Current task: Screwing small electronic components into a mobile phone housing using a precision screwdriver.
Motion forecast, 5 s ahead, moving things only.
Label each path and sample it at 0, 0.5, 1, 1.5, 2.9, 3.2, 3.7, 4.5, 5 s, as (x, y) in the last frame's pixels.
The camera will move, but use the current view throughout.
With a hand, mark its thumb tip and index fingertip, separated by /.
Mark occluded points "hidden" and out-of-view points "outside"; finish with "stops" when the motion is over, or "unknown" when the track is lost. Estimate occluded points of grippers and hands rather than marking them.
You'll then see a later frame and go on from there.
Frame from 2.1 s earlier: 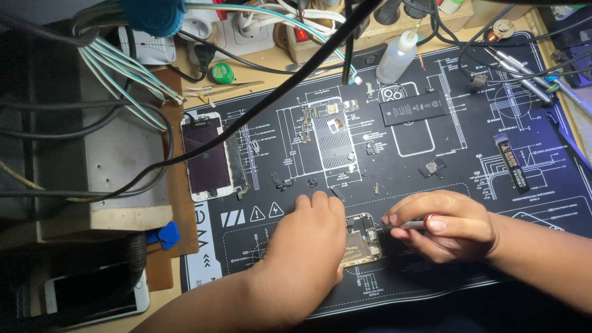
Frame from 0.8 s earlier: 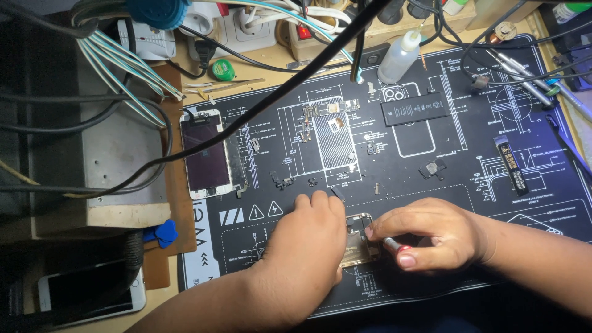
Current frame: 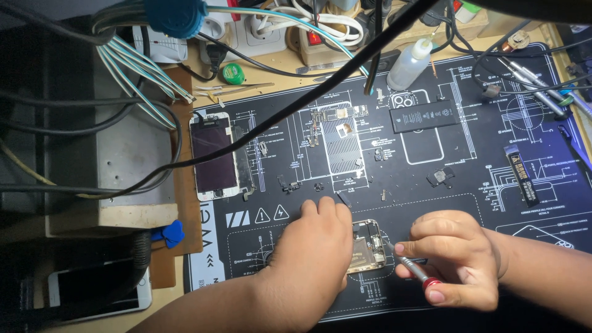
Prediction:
silver precision screwdriver with red cap: (415, 269) (418, 271) (409, 252) (409, 251) (437, 163) (435, 159) (436, 156) (441, 197) (414, 253)
right hand: (416, 283)/(404, 255) (437, 286)/(408, 255) (422, 261)/(395, 240) (418, 254)/(392, 242) (431, 170)/(459, 128) (428, 165)/(453, 120) (429, 163)/(455, 119) (438, 201)/(480, 168) (411, 255)/(418, 256)

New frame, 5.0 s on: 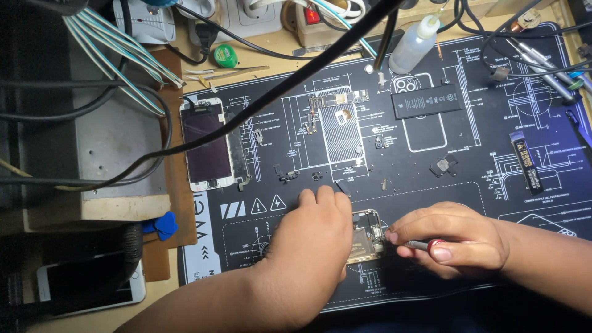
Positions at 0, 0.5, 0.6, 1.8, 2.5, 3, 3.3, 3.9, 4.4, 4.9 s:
silver precision screwdriver with red cap: (416, 244) (410, 248) (409, 251) (414, 263) (412, 260) (447, 198) (402, 192) (413, 209) (443, 202) (437, 264)
small metal bracket: (384, 184) (384, 184) (384, 184) (384, 184) (384, 184) (384, 184) hidden hidden hidden (379, 234)
left hand: (343, 260)/(325, 232) (343, 261)/(324, 233) (342, 262)/(325, 233) (343, 263)/(324, 232) (342, 263)/(324, 232) (343, 261)/(322, 231) (343, 263)/(327, 227) (331, 235)/(341, 223) (385, 217)/(388, 204) (364, 225)/(377, 230)
right hand: (412, 246)/(420, 247) (421, 254)/(394, 242) (421, 262)/(395, 241) (409, 270)/(421, 268) (429, 271)/(391, 247) (455, 214)/(427, 171) (389, 186)/(384, 171) (404, 216)/(394, 217) (411, 205)/(402, 196) (404, 239)/(405, 226)

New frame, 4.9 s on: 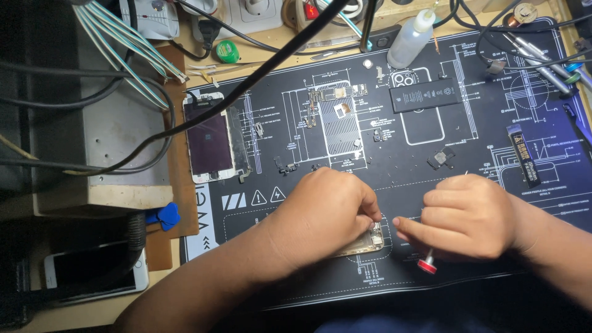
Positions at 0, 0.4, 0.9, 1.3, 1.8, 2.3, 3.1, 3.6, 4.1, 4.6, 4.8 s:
silver precision screwdriver with red cap: (432, 252) (423, 258) (412, 252) (410, 253) (406, 254) (405, 252) (403, 252) (402, 249) (401, 247) (516, 219) (525, 173)
left hand: (361, 216)/(374, 222) (371, 216)/(363, 227) (371, 213)/(362, 219) stops
right hand: (400, 228)/(401, 216) (396, 234)/(393, 225) (392, 231)/(379, 225) (394, 231)/(379, 226) (392, 232)/(383, 227) (392, 230)/(378, 227) (393, 231)/(378, 226) (396, 228)/(377, 226) (393, 229)/(375, 224) (523, 261)/(485, 222) (566, 188)/(515, 167)

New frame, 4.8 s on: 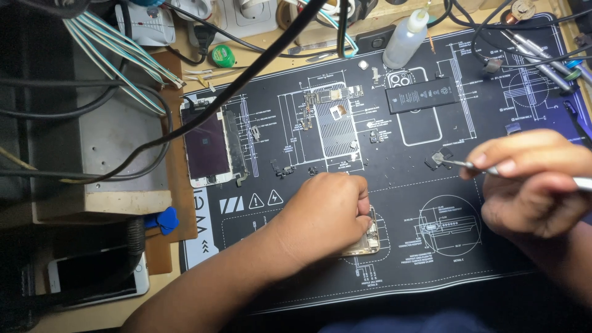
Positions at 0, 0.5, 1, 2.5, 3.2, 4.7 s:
silver precision screwdriver with red cap: (523, 174) (453, 158) (438, 159) (434, 160) (432, 159) (435, 146)
left hand: (359, 218)/(359, 218) (357, 216)/(359, 218) (358, 211)/(349, 215) stops
right hand: (564, 190)/(513, 168) (430, 177)/(530, 116) (419, 172)/(469, 137) (417, 172)/(464, 140) (414, 173)/(462, 140) (417, 164)/(464, 118)

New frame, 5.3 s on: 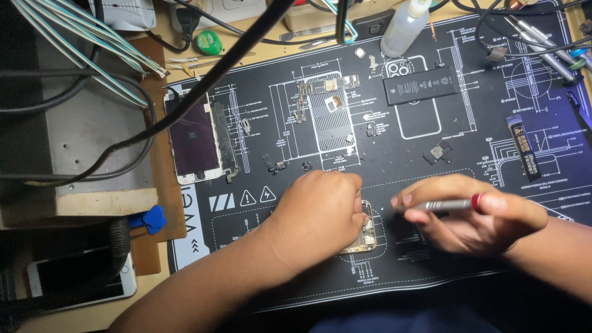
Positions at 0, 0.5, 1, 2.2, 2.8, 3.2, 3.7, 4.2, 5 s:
silver precision screwdriver with red cap: (438, 205) (406, 232) (400, 233) (400, 258) (398, 248) (403, 251) (396, 249) (397, 250) (397, 233)
right hand: (417, 221)/(437, 199) (399, 239)/(395, 225) (396, 239)/(384, 224) (419, 278)/(384, 245) (409, 259)/(393, 235) (422, 263)/(375, 240) (393, 254)/(419, 270) (383, 252)/(418, 268) (402, 237)/(385, 221)

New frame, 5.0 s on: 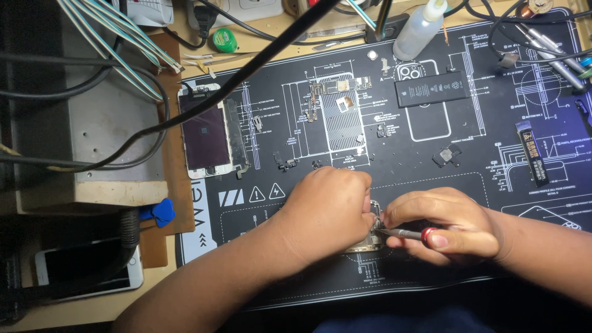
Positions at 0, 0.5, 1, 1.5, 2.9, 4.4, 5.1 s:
silver precision screwdriver with red cap: (405, 234) (406, 233) (402, 244) (407, 249) (409, 248) (433, 143) (434, 143)
left hand: (358, 212)/(358, 214) (361, 213)/(357, 212) (360, 213)/(356, 213) (368, 219)/(358, 213) stops
right hand: (411, 237)/(393, 222) (402, 240)/(398, 226) (418, 260)/(384, 232) (425, 261)/(382, 235) (430, 263)/(396, 236) (423, 157)/(460, 109) (429, 157)/(463, 108)

